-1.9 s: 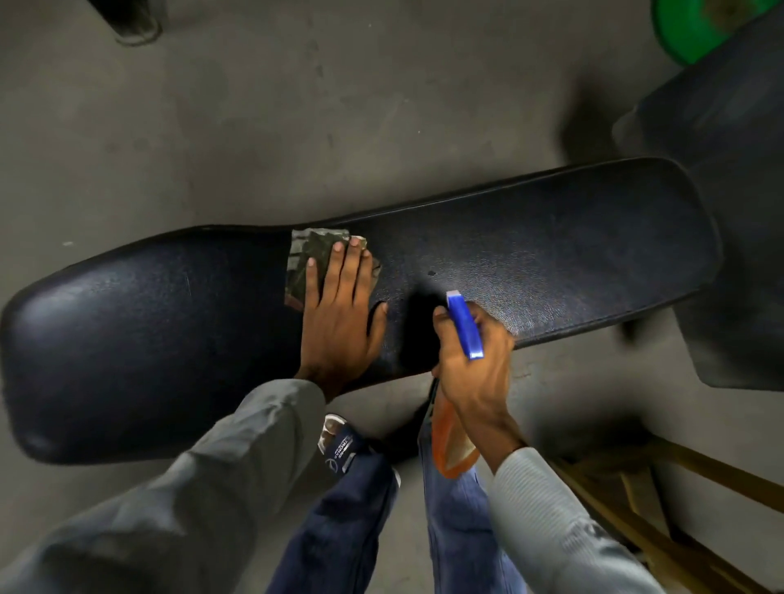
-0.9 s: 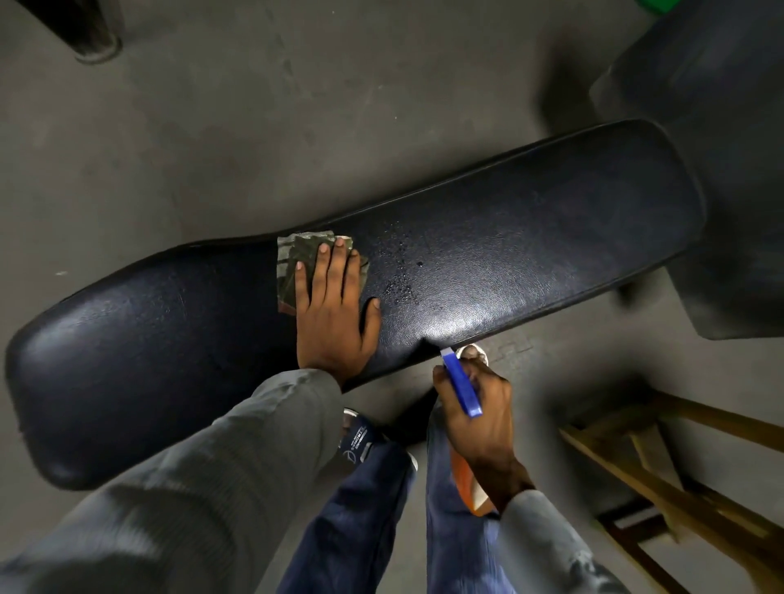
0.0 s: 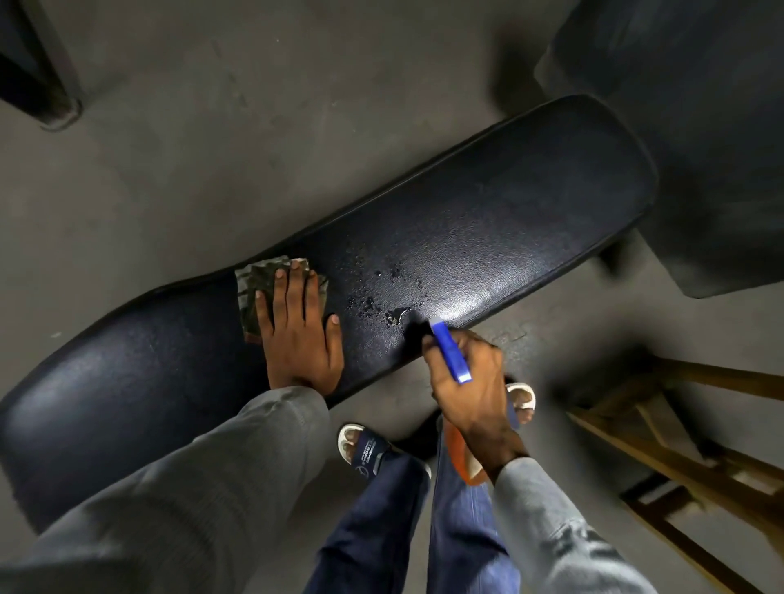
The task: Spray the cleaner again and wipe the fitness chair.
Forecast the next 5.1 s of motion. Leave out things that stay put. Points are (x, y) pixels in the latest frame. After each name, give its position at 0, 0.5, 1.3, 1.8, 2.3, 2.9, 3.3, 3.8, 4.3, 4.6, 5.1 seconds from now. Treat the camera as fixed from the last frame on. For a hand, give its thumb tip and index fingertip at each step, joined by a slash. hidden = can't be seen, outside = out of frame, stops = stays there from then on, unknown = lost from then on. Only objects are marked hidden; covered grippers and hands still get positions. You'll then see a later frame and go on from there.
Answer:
orange spray bottle with blue trigger head: (461, 404) (486, 375) (489, 408) (463, 414) (510, 367) (502, 394) (523, 362) (546, 351) (526, 375) (486, 395) (501, 402)
right hand: (430, 338)/(449, 369) (467, 298)/(478, 321) (478, 339)/(486, 366) (442, 350)/(458, 380) (503, 288)/(512, 321) (504, 323)/(513, 358) (532, 285)/(536, 317) (571, 278)/(565, 308) (554, 304)/(553, 342) (487, 319)/(490, 350) (522, 329)/(525, 364)

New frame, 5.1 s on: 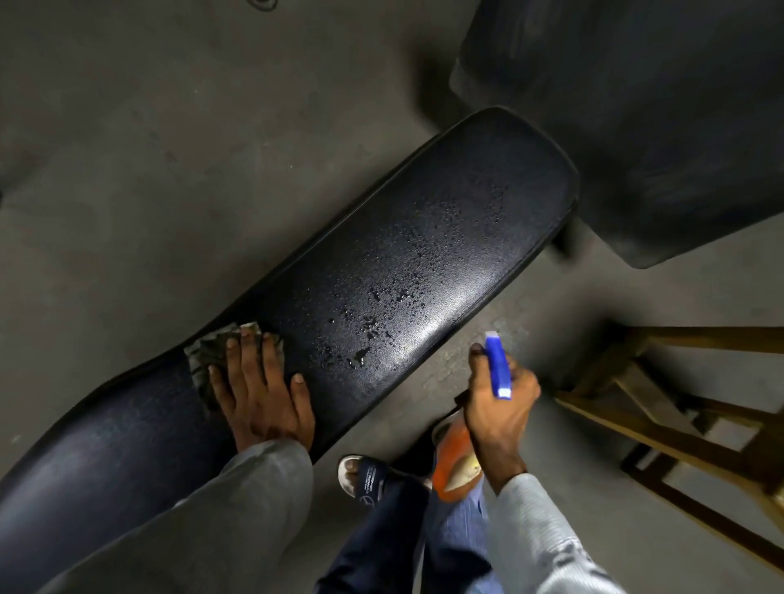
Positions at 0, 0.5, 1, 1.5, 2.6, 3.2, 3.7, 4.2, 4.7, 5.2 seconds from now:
orange spray bottle with blue trigger head: (473, 426) (491, 359) (520, 350) (426, 401) (22, 556) outside (52, 541) stops
folded camouflage rag: (232, 364) (229, 365) (230, 366) (230, 367) (214, 390) (214, 390) (213, 380) (317, 383) (318, 344) (358, 315)
left hand: (294, 378)/(260, 338) (292, 379)/(258, 338) (291, 379)/(257, 339) (293, 381)/(259, 341) (147, 534)/(137, 540) unknown
right hand: (479, 348)/(487, 386) (506, 265)/(507, 304) (552, 256)/(544, 290) (413, 320)/(421, 347) outside outside (187, 424)/(160, 397) (314, 415)/(297, 363) (309, 379)/(289, 332) (348, 350)/(327, 307)

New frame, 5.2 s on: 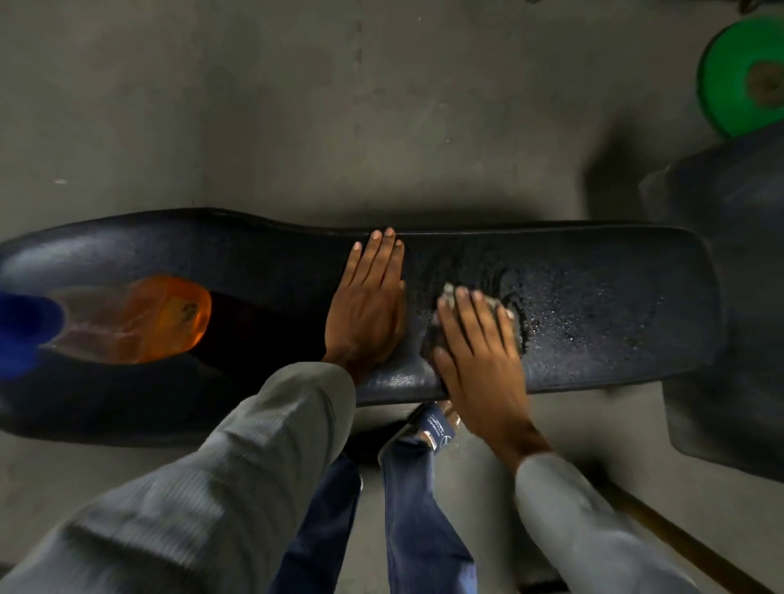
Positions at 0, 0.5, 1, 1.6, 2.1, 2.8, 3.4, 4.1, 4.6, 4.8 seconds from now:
folded camouflage rag: (473, 321) (482, 308) (491, 332) (525, 310) (552, 266) (546, 297) (554, 330) (601, 262) (587, 272) (579, 291)
left hand: (399, 279)/(393, 239) (403, 280)/(392, 237) (401, 281)/(392, 237) (399, 283)/(392, 238) (402, 284)/(394, 239) (402, 283)/(392, 240) (504, 266)/(493, 226) stops
right hand: (444, 343)/(452, 295) (454, 329)/(463, 282) (460, 355)/(466, 308) (495, 327)/(502, 280) (524, 276)/(540, 235) (508, 303)/(534, 268) (513, 341)/(534, 301) (571, 268)/(588, 230) (557, 276)/(576, 239) (539, 298)/(561, 257)

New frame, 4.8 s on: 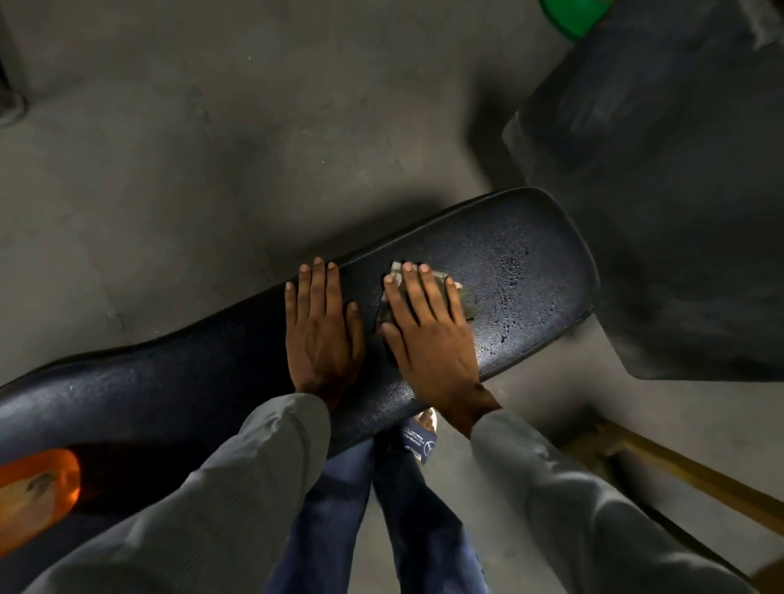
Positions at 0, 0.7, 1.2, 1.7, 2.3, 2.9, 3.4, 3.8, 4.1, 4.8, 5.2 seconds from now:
folded camouflage rag: (424, 299) (473, 316) (518, 308) (517, 288) (541, 240) (530, 210) (464, 241) (316, 319) (479, 275) (537, 297) (358, 385)
left hand: (348, 301)/(323, 266) (348, 301)/(323, 265) (424, 288)/(417, 244) (423, 286)/(415, 242) (423, 289)/(414, 242) (423, 289)/(413, 242) (407, 276)/(398, 238) (264, 339)/(244, 305) stops
right hand: (389, 321)/(397, 271) (439, 334)/(452, 290) (489, 323)/(506, 282) (485, 308)/(497, 264) (510, 259)/(525, 218) (505, 219)/(526, 183) (433, 236)/(454, 201) (283, 330)/(291, 283) (456, 276)/(476, 234) (524, 295)/(551, 263) (329, 401)/(332, 350)

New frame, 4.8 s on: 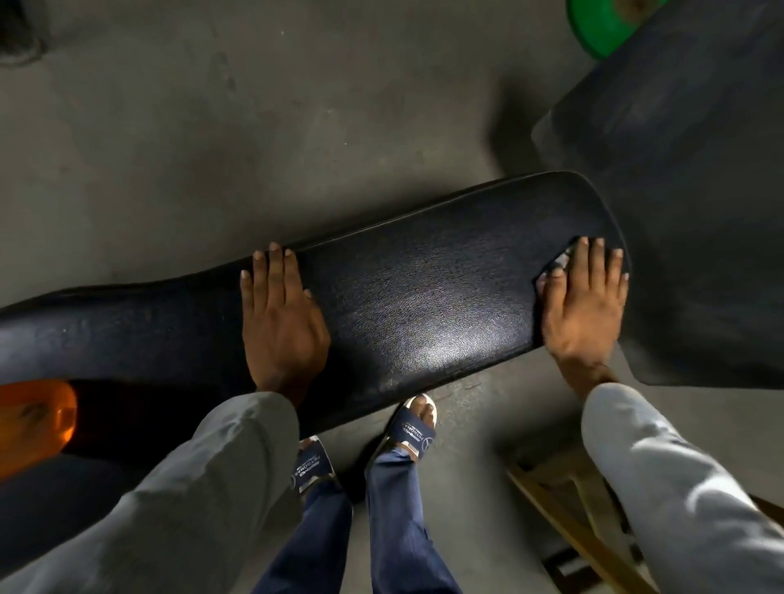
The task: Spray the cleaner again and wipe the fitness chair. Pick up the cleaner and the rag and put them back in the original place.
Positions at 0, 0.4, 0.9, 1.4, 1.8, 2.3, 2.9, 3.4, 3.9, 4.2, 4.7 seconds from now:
orange spray bottle with blue trigger head: (29, 425) (29, 425) (29, 425) (29, 425) (29, 425) (29, 425) (74, 376) (127, 362) (212, 348) (213, 324) (220, 211)
folded camouflage rag: (576, 276) (393, 341) (309, 356) (319, 350) (249, 314) (228, 350) (202, 381) (233, 351) (258, 332) (277, 341) (466, 229)
left hand: (301, 291)/(279, 251) (300, 290)/(280, 250) (236, 311)/(227, 275) (177, 361)/(163, 322) (182, 363)/(168, 322) (157, 406)/(169, 421) outside outside (128, 399)/(121, 413) (104, 378)/(108, 405) (4, 266)/outside
right hand: (564, 271)/(590, 243) (356, 359)/(364, 307) (274, 367)/(293, 317) (309, 345)/(341, 302) (228, 320)/(232, 273) (214, 380)/(233, 365) (50, 476)/(58, 461) (256, 365)/(306, 361) (275, 351)/(305, 347) (277, 339)/(329, 320) (421, 253)/(475, 215)

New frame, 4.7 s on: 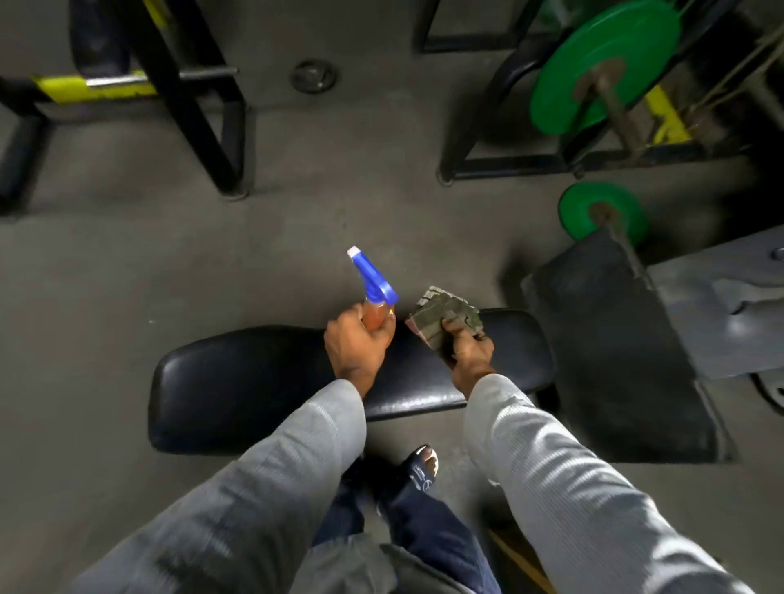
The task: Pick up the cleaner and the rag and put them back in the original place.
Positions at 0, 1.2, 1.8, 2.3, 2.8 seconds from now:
orange spray bottle with blue trigger head: (375, 306) (652, 409) outside outside outside
folded camouflage rag: (443, 320) (719, 500) outside outside outside
left hand: (394, 314)/(376, 325) (655, 448)/(616, 418) outside outside outside
right hand: (437, 326)/(451, 319) (701, 490)/(717, 509) outside outside outside

